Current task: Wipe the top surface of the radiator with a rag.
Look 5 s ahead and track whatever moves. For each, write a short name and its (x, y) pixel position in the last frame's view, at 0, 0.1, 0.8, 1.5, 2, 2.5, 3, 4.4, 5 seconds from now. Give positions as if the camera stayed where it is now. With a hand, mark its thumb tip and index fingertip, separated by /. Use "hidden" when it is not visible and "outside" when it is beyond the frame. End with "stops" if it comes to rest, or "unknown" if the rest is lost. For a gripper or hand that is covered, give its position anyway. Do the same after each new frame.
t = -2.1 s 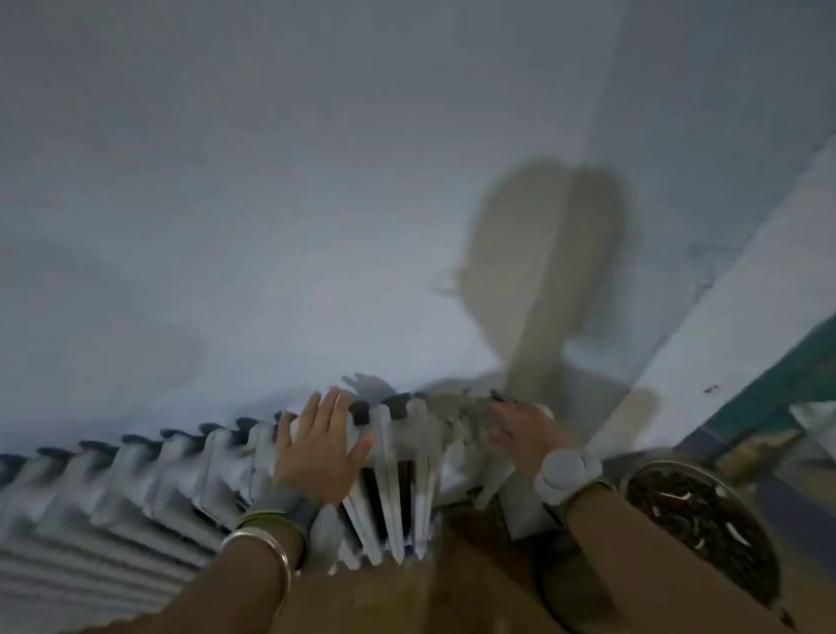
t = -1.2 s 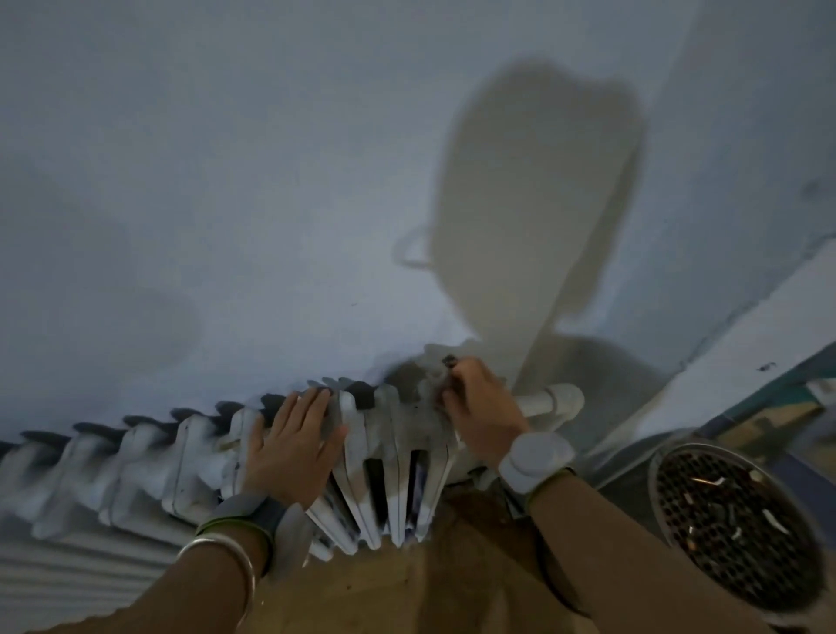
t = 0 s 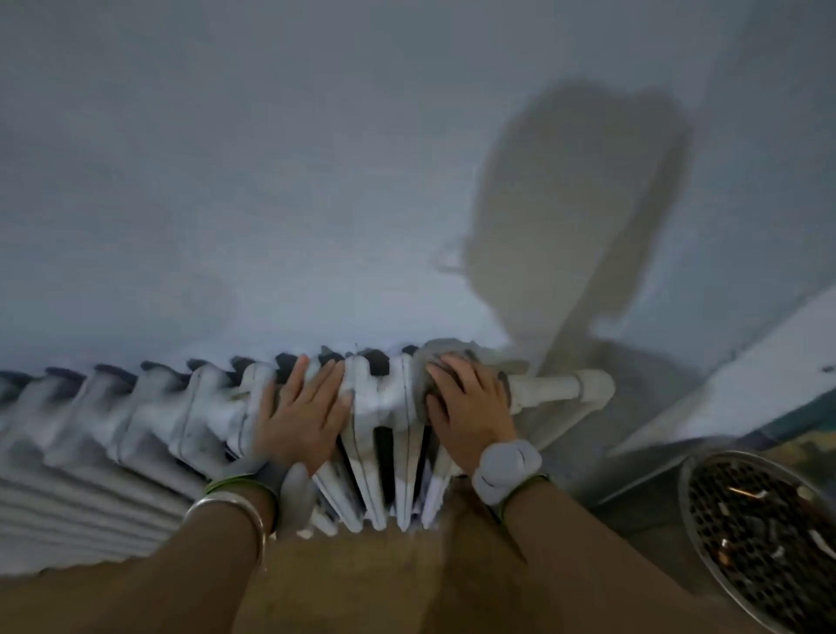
gray rag: (444, 361) (442, 357) (431, 378) (421, 377) (423, 378) (422, 376) (422, 380) (456, 372) (432, 373)
left hand: (345, 395)/(342, 378) (345, 393)/(340, 363) (345, 374)/(337, 374) (338, 377)/(329, 366) (338, 386)/(332, 376) (334, 389)/(334, 376) (338, 383)/(334, 374) (338, 381)/(336, 369) (333, 378)/(334, 369)
right hand: (433, 393)/(432, 374) (431, 391)/(429, 372) (411, 389)/(415, 370) (425, 377)/(432, 384) (428, 378)/(430, 384) (424, 378)/(429, 376) (425, 379)/(429, 389) (456, 367)/(459, 362) (428, 370)/(435, 366)

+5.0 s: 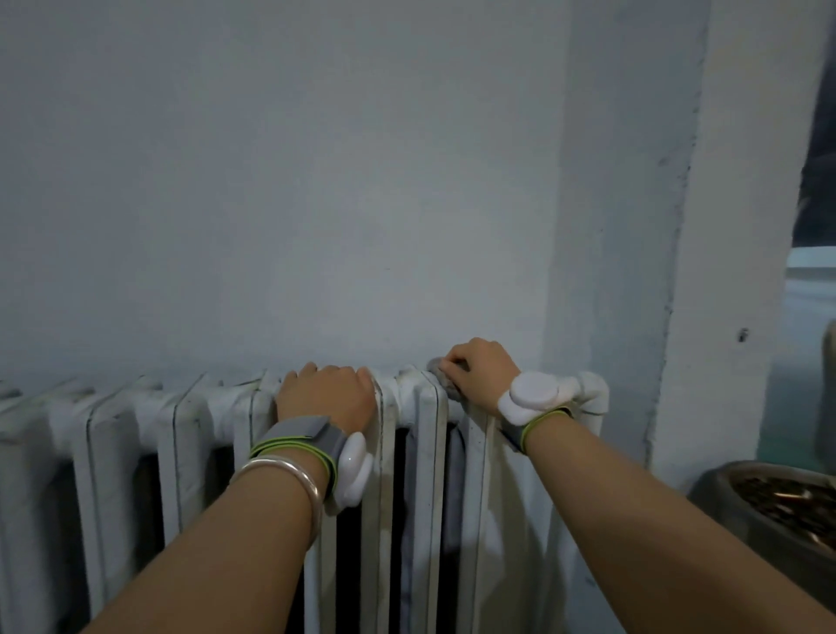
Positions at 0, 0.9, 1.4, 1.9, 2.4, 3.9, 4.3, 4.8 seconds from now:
gray rag: (444, 371) (449, 367) (463, 383) (489, 431) (457, 340) (482, 508) (458, 339) (401, 372)
left hand: (352, 366)/(345, 383) (355, 372)/(344, 379) (386, 382)/(378, 365) (396, 402)/(385, 372) (397, 402)/(383, 376) (387, 408)/(378, 368) (347, 399)/(340, 365) (342, 404)/(341, 382)
right hand: (441, 361)/(445, 370) (453, 354)/(467, 384) (463, 395)/(470, 377) (482, 443)/(491, 447) (461, 338)/(467, 343) (480, 514)/(495, 515) (455, 345)/(466, 332) (413, 364)/(417, 381)

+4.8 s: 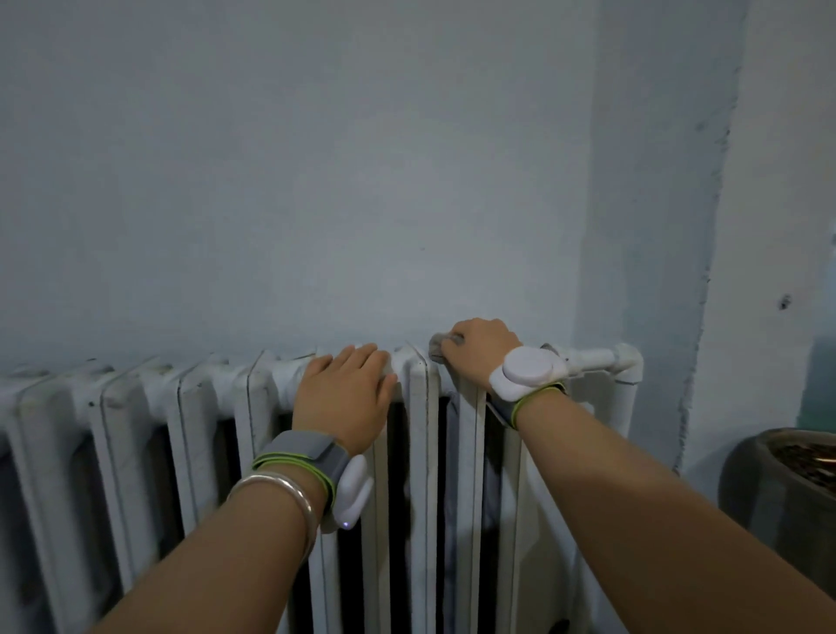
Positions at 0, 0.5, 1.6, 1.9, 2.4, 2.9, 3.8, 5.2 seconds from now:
gray rag: (441, 345) (461, 367) (428, 341) (436, 345) (460, 366) (466, 444) (395, 341) (424, 417)
left hand: (393, 372)/(387, 355) (390, 375)/(386, 347) (377, 371)/(366, 345) (377, 382)/(369, 349) (377, 380)/(367, 350) (376, 380)/(366, 348) (333, 380)/(331, 357) (335, 374)/(334, 346)
right hand: (452, 337)/(456, 353) (467, 396)/(465, 372) (433, 332)/(444, 338) (445, 339)/(450, 356) (458, 383)/(467, 356) (460, 463)/(467, 454) (399, 337)/(402, 344) (428, 431)/(431, 420)

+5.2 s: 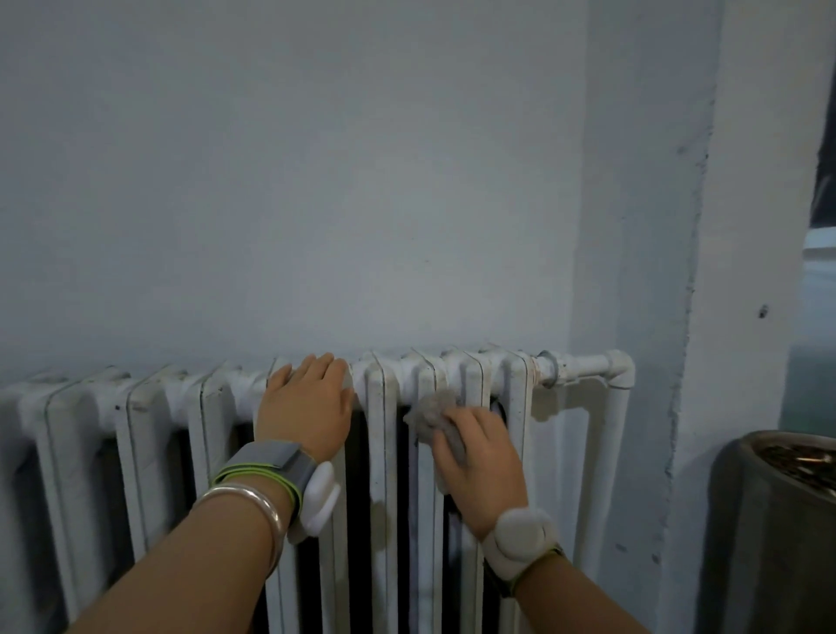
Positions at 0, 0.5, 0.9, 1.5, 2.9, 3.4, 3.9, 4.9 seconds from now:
gray rag: (434, 420) (399, 339) (392, 352) (402, 359) (424, 336) (352, 355) (352, 363) (367, 396)
left hand: (348, 380)/(346, 353) (347, 380)/(346, 350) (347, 380)/(346, 350) (348, 379)/(345, 349) (321, 369)/(320, 345) (294, 375)/(295, 359) (295, 374)/(291, 379) (292, 379)/(292, 375)
right hand: (438, 432)/(440, 422) (410, 327)/(420, 336) (408, 345)/(412, 361) (413, 368)/(415, 364) (432, 341)/(437, 331) (362, 342)/(357, 337) (366, 347)/(356, 351) (375, 417)/(370, 395)

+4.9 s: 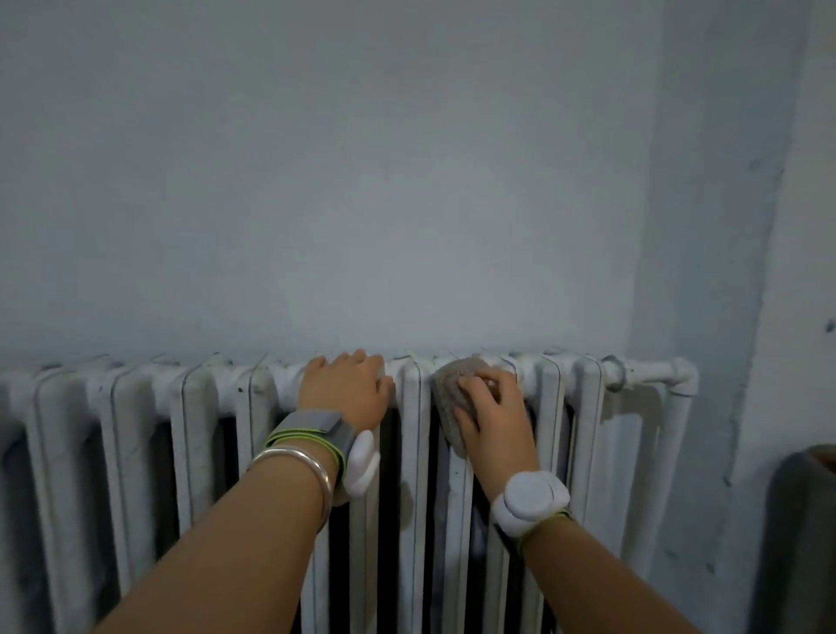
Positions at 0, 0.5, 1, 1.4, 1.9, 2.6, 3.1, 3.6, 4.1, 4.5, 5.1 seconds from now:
gray rag: (455, 390) (472, 386) (423, 355) (433, 358) (453, 372) (467, 459) (413, 328) (388, 355) (397, 367) (408, 386) (415, 436)
left hand: (386, 371)/(381, 367) (389, 370)/(383, 358) (387, 370)/(380, 356) (388, 371)/(381, 361) (391, 370)/(382, 356) (381, 380)/(374, 356) (330, 380)/(323, 391) (322, 391)/(319, 398) (334, 377)/(326, 379) (330, 374)/(333, 365) (328, 375)/(331, 370)
right hand: (461, 410)/(459, 389) (477, 394)/(474, 380) (427, 341)/(433, 348) (440, 346)/(441, 351) (457, 392)/(454, 368) (465, 466)/(455, 454) (423, 324)/(421, 312) (397, 344)/(407, 366) (404, 390)/(406, 367) (408, 414)/(409, 395) (419, 443)/(415, 431)

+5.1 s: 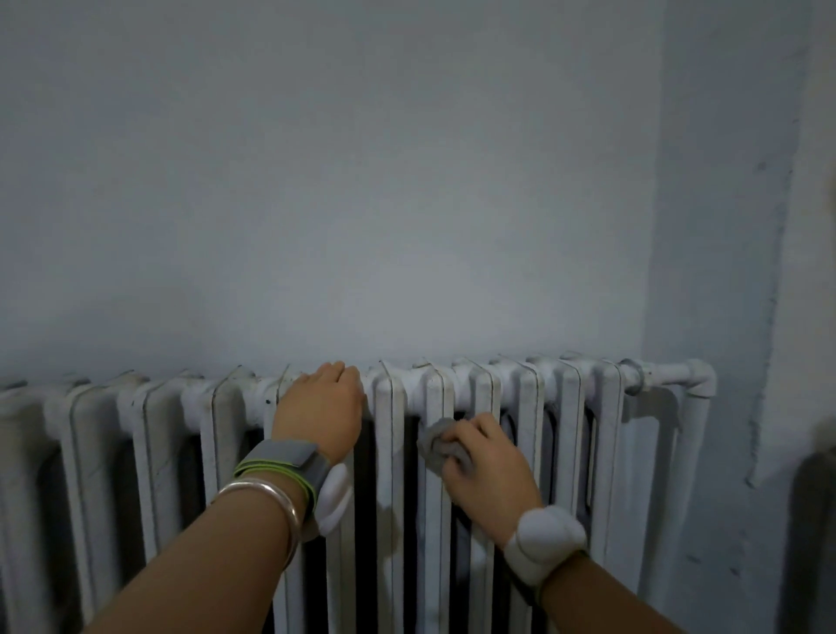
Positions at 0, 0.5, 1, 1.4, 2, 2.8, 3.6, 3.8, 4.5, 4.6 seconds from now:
gray rag: (440, 444) (388, 330) (357, 363) (359, 366) (380, 395) (390, 381) (371, 361) (366, 362) (367, 374) (367, 375)
left hand: (351, 386)/(352, 381) (319, 375)/(320, 370) (311, 384)/(315, 375) (307, 388)/(320, 361) (301, 396)/(317, 361) (298, 409)/(313, 372) (297, 426)/(308, 385) (300, 400)/(313, 359) stops
right hand: (445, 451)/(439, 440) (400, 333)/(400, 326) (361, 354)/(372, 374) (365, 357)/(377, 386) (382, 426)/(379, 394) (393, 390)/(392, 372) (381, 353)/(388, 368) (375, 362)/(385, 374) (373, 394)/(380, 378) (372, 396)/(380, 379)

